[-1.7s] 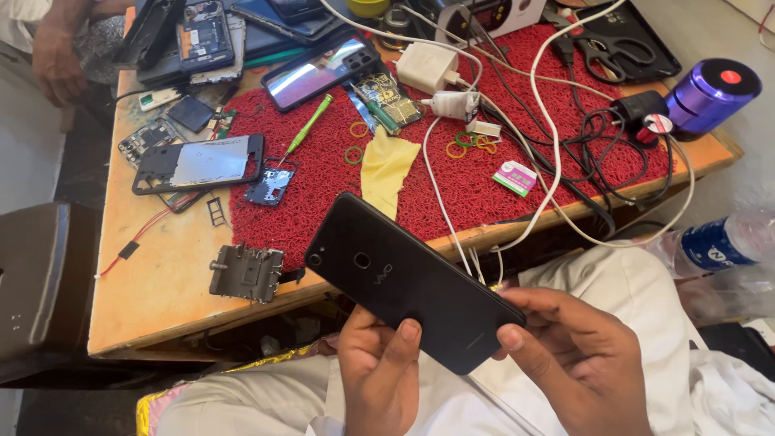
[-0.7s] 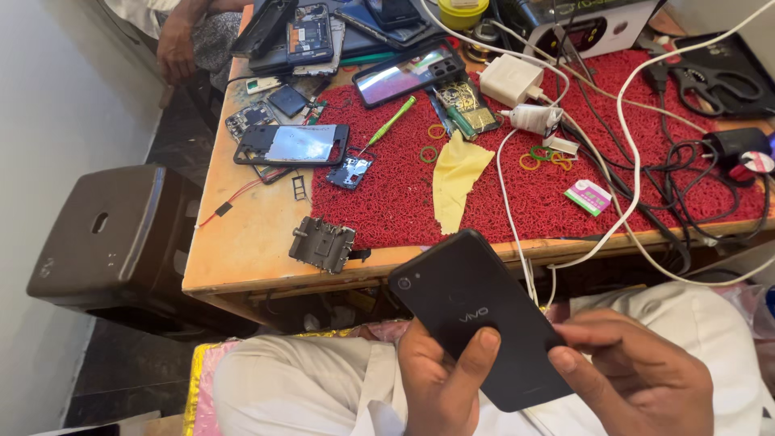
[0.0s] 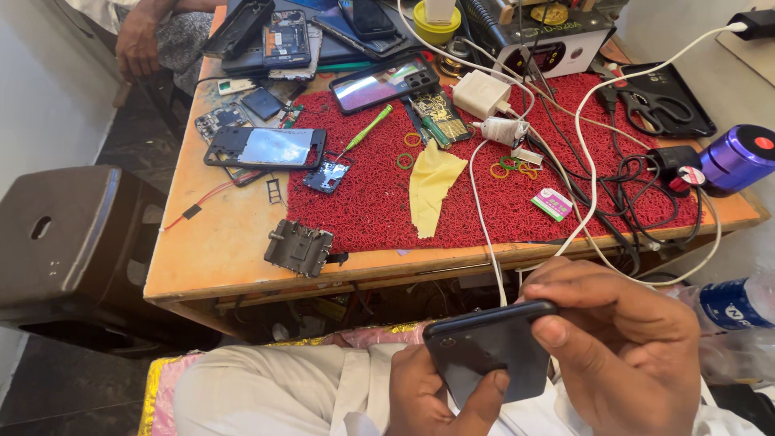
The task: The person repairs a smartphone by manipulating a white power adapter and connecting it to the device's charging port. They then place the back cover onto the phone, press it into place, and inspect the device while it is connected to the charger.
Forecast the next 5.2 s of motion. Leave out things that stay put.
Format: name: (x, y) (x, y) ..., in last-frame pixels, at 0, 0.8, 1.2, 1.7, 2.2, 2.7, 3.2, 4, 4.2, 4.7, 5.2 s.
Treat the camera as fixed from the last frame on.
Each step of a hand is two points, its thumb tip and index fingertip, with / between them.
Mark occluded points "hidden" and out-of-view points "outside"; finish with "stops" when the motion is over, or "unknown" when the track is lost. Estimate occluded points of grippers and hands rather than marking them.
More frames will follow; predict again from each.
black Vivo smartphone: (496, 354) (518, 367) (486, 399) (476, 398) (497, 341) (470, 309) (478, 315) (451, 341) (434, 329) stops
left hand: (503, 380)/(497, 342) (487, 376)/(486, 333) (446, 320)/(454, 337) (434, 296)/(430, 340) (478, 347)/(477, 337) (453, 317)/(455, 302) (457, 328)/(459, 311) (406, 326)/(453, 257) (396, 316)/(430, 248) (384, 311)/(423, 250) (400, 329)/(413, 251)
right hand: (545, 327)/(541, 297) (528, 323)/(525, 306) (485, 323)/(482, 318) (475, 322)/(473, 320) (570, 243)/(545, 241) (493, 349)/(481, 308) (496, 372)/(483, 335) (514, 370)/(472, 382) (517, 374)/(513, 326) (472, 429)/(503, 369) (478, 410)/(494, 388)

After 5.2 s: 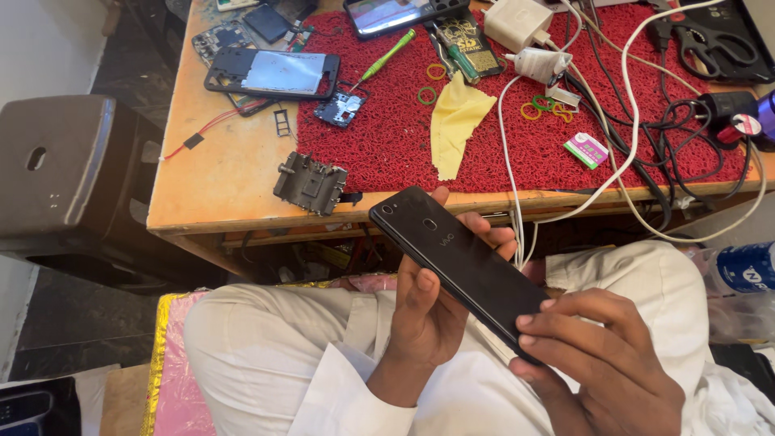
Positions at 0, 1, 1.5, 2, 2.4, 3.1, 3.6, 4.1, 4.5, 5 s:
black Vivo smartphone: (466, 271) (476, 290) (482, 283) (518, 297) (520, 307) (536, 302) (549, 313) (534, 317) (526, 308) (505, 311)
left hand: (429, 271)/(442, 190) (449, 325)/(442, 187) (467, 291)/(461, 256) (526, 321)/(516, 281) (546, 338)/(532, 302) (523, 329)/(513, 300) (524, 341)/(523, 310) (529, 349)/(522, 312) (517, 329)/(511, 298) (504, 328)/(502, 288)
right hand: (506, 358)/(528, 336) (556, 313)/(533, 279) (544, 335)/(562, 309) (568, 327)/(587, 252) (575, 308)/(591, 274) (568, 305)/(561, 272) (535, 319)/(533, 298) (565, 306)/(551, 262) (704, 213)/(670, 258) (603, 216)/(574, 233)

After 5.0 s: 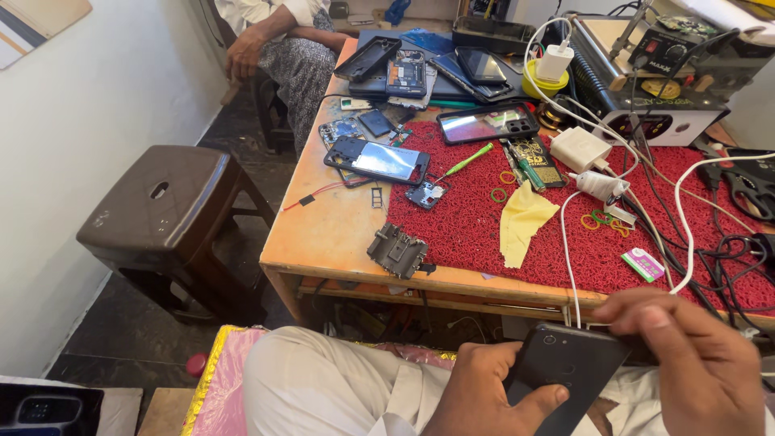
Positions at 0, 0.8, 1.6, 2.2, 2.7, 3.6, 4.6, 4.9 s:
black Vivo smartphone: (559, 383) (572, 397) (565, 390) (590, 415) (587, 407) (549, 359) (585, 324) (559, 316)
left hand: (558, 398)/(557, 362) (565, 401)/(562, 360) (529, 372)/(519, 368) (548, 409)/(516, 404) (557, 372)/(563, 353) (527, 322)/(533, 319) (553, 379)/(541, 304) (599, 373)/(536, 281)
right hand: (652, 313)/(625, 325) (605, 369)/(596, 350) (574, 394)/(566, 383) (576, 420)/(575, 414) (610, 382)/(602, 365) (576, 401)/(556, 401) (586, 404)/(575, 370) (550, 409)/(566, 361)

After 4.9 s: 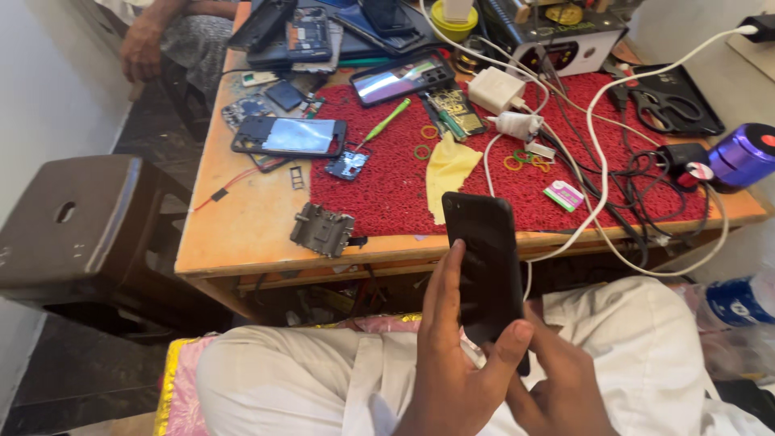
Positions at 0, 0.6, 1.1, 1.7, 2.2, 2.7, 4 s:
black Vivo smartphone: (487, 272) (474, 285) (444, 292) (445, 292) (491, 320) (491, 325) (494, 328)
left hand: (523, 325)/(456, 244) (504, 324)/(451, 248) (461, 302)/(434, 247) (456, 302)/(459, 256) (511, 369)/(507, 288) (512, 377)/(511, 302) (503, 364)/(506, 309)
right hand: (494, 362)/(503, 313) (487, 371)/(492, 304) (461, 386)/(473, 304) (524, 326)/(525, 318) (521, 276)/(488, 230) (518, 299)/(498, 284) (500, 336)/(503, 295)

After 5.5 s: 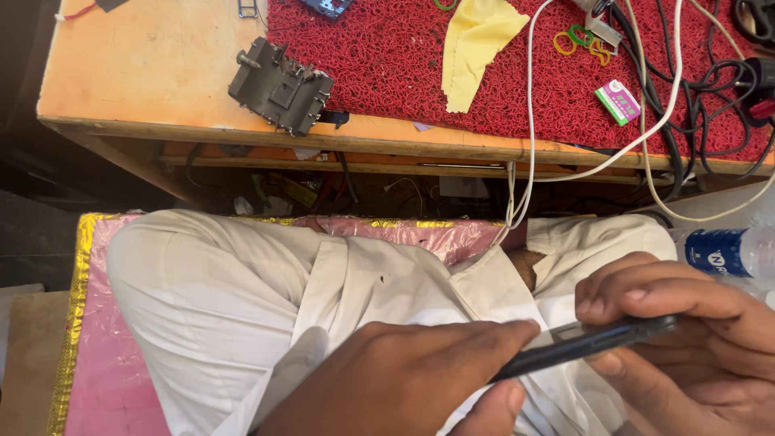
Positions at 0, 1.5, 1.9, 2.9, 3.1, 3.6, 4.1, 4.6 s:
black Vivo smartphone: (563, 352) (586, 351) (575, 351) (593, 354) (617, 369) (612, 353) (559, 313) (538, 254)
left hand: (519, 408)/(528, 337) (567, 365)/(545, 336) (563, 362)/(538, 334) (548, 362)/(547, 336) (559, 368)/(566, 337) (597, 359)/(584, 333) (518, 279)/(517, 264) (486, 211)/(513, 195)
right hand: (589, 347)/(634, 302) (601, 354)/(625, 329) (587, 360)/(612, 331) (628, 369)/(645, 319) (694, 394)/(694, 336) (629, 364)/(636, 326) (683, 289)/(632, 233) (554, 354)/(530, 246)

